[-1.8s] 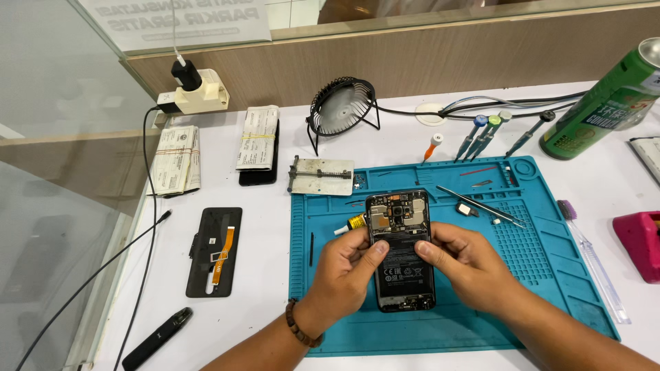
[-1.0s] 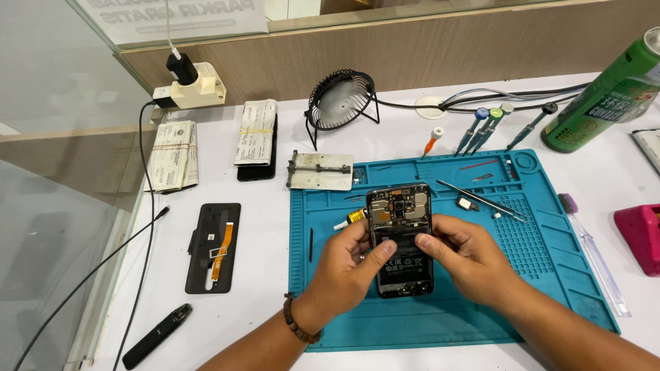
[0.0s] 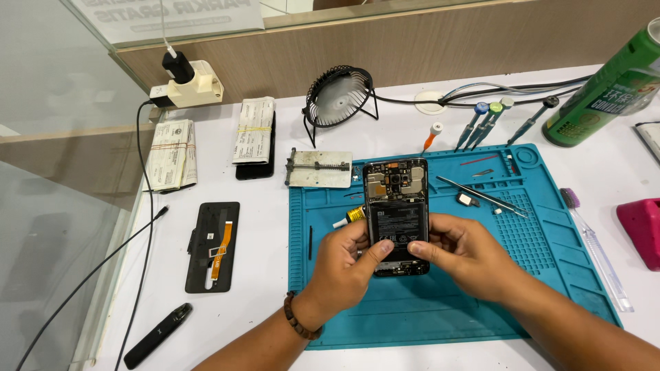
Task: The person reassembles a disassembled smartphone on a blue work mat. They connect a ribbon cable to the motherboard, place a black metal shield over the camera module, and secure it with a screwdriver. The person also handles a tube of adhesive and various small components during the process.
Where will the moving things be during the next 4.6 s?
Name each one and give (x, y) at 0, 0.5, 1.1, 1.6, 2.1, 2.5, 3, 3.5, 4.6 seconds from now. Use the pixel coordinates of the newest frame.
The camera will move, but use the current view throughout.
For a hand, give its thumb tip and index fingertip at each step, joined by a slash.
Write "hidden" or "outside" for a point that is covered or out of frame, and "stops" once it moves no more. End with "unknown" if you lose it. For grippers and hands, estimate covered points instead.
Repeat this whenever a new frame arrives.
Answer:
opened smartphone with exposed battery: (397, 218) (400, 214) (400, 216) (398, 223) (399, 237) (397, 239) (400, 245) (398, 226) (385, 220)
left hand: (392, 242)/(398, 229) (396, 248)/(405, 230) (392, 245)/(398, 223) (390, 236)/(395, 231) (392, 234)/(396, 242) (385, 230)/(378, 255) (389, 234)/(383, 249) (396, 236)/(391, 239) (375, 232)/(377, 209)
right hand: (411, 247)/(396, 233) (415, 245)/(401, 227) (414, 250)/(400, 235) (405, 238)/(401, 241) (415, 233)/(406, 240) (410, 231)/(397, 230) (415, 233)/(402, 235) (421, 224)/(409, 229) (416, 249)/(415, 255)

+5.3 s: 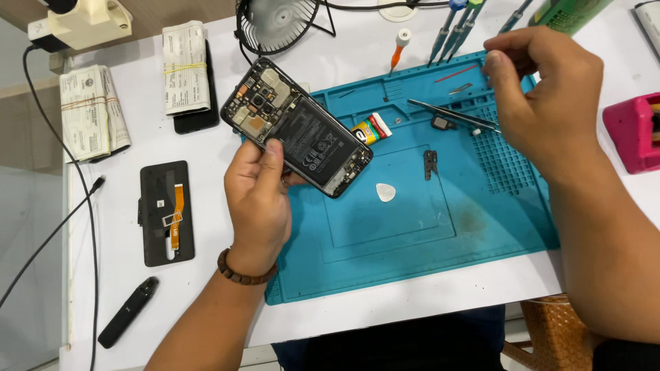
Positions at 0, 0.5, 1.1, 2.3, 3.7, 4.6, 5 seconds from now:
opened smartphone with exposed battery: (297, 129) (208, 119) (255, 130) (332, 239) (340, 250) (334, 242) (338, 211)
orange ribbon cable: (176, 218) (176, 218) (176, 218) (171, 216) (358, 219) (364, 206) (379, 199)
yellow T-7000 adhesive tube: (361, 134) (338, 150) (368, 127) stops
left hand: (273, 144)/(288, 142) (177, 131)/(186, 112) (253, 143)/(257, 120) (167, 229)/(147, 222) (334, 235)/(336, 237) (321, 273)/(305, 197) (327, 234)/(293, 172)
right hand: (496, 55)/(489, 48) (379, 152)/(371, 123) (372, 142)/(360, 113) (363, 263)/(331, 204) (362, 240)/(346, 209) (369, 208)/(359, 206) (374, 194)/(372, 197)

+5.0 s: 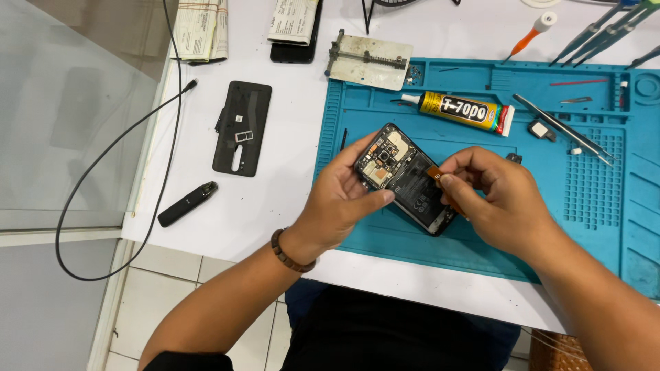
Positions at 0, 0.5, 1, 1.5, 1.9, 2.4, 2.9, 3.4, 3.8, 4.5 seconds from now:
opened smartphone with exposed battery: (409, 179) (430, 144) (430, 151) (433, 150) (432, 152) (431, 153) (431, 154) (431, 153) (433, 158) (444, 159)
orange ribbon cable: (443, 185) (478, 181) (451, 188) (446, 191) (445, 189) (445, 190) (443, 181) (441, 181) (479, 174) (499, 152)
left hand: (393, 196)/(377, 129) (418, 133)/(397, 68) (439, 158)/(442, 156) (435, 165)/(440, 169) (433, 167)/(438, 170) (432, 167)/(436, 169) (431, 169)/(436, 171) (428, 166)/(439, 169) (424, 153)/(434, 169) (440, 176)/(414, 189)
right hand: (446, 177)/(442, 179) (475, 159)/(480, 149) (449, 175)/(452, 167) (447, 176)/(450, 176) (444, 177)/(449, 175) (444, 176)/(449, 176) (445, 176)/(448, 177) (447, 176)/(450, 178) (488, 152)/(484, 151) (503, 135)/(506, 126)

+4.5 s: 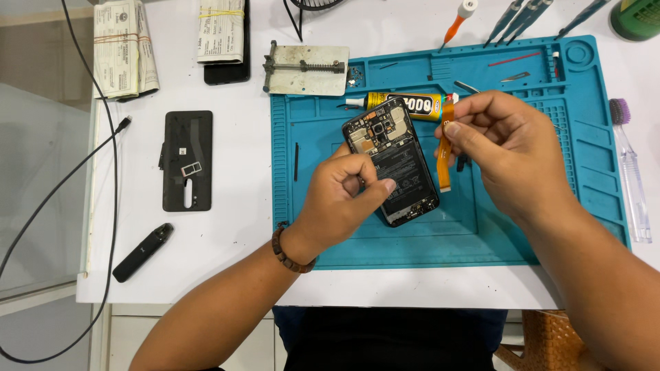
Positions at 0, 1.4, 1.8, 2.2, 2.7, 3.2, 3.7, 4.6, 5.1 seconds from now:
orange ribbon cable: (444, 147) (420, 151) (412, 144) (409, 147) (404, 150) hidden hidden hidden hidden
left hand: (392, 181)/(369, 199) (392, 192)/(377, 118) (392, 198)/(378, 111) (393, 200)/(372, 97) (393, 203)/(375, 100) stops
right hand: (447, 128)/(448, 118) (420, 153)/(416, 143) (422, 148)/(414, 140) (418, 151)/(410, 141) (414, 155)/(405, 148) stops

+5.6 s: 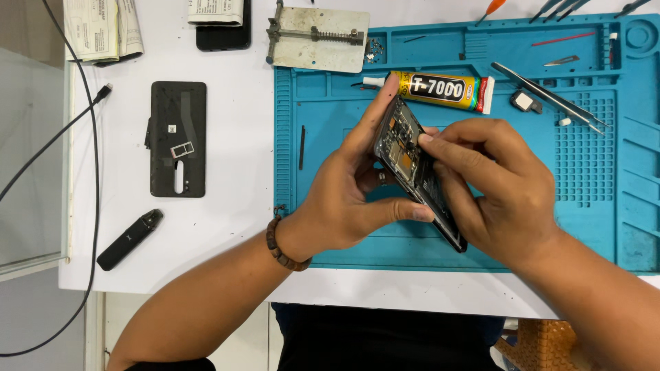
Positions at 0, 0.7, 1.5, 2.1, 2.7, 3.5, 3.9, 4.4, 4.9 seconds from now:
opened smartphone with exposed battery: (420, 173) (415, 152) (439, 172) (437, 172) (438, 178) (439, 184) (439, 187) (438, 143) (415, 132)
orange ribbon cable: hidden (437, 140) (439, 157) (438, 160) (440, 165) (442, 174) (442, 175) (448, 132) (423, 125)
left hand: (428, 211)/(391, 80) (414, 197)/(376, 56) (415, 173)/(424, 141) (419, 176)/(425, 154) (423, 185)/(439, 145) (428, 190)/(442, 152) (430, 190)/(445, 151) (398, 157)/(413, 104) (368, 128)/(377, 93)
right hand: (442, 153)/(426, 140) (462, 148)/(453, 95) (459, 151)/(489, 69) (469, 144)/(457, 109) (467, 142)/(455, 119) (467, 145)/(458, 133) (469, 144)/(458, 135) (503, 107)/(489, 94) (490, 117)/(480, 105)

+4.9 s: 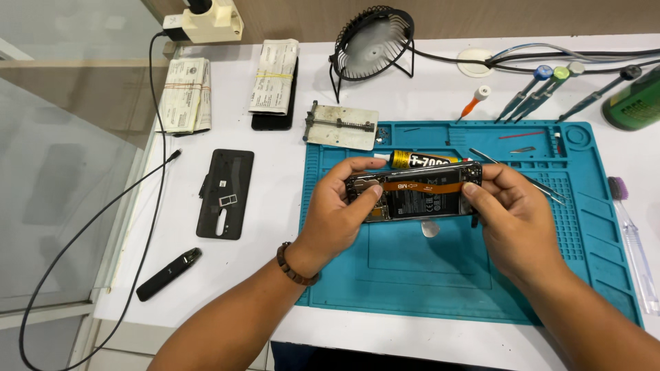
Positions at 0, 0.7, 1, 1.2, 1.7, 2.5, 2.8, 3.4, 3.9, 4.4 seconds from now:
left hand: (379, 187)/(386, 164) (374, 193)/(382, 177) (375, 192)/(382, 180) (374, 193)/(383, 179) (375, 186)/(380, 179) (379, 189)/(384, 177) stops
right hand: (468, 185)/(461, 177) (459, 193)/(452, 177) (464, 196)/(457, 183) (463, 196)/(454, 180) (457, 195)/(452, 184) (458, 195)/(453, 182) (457, 197)/(447, 182) (459, 195)/(452, 182) stops

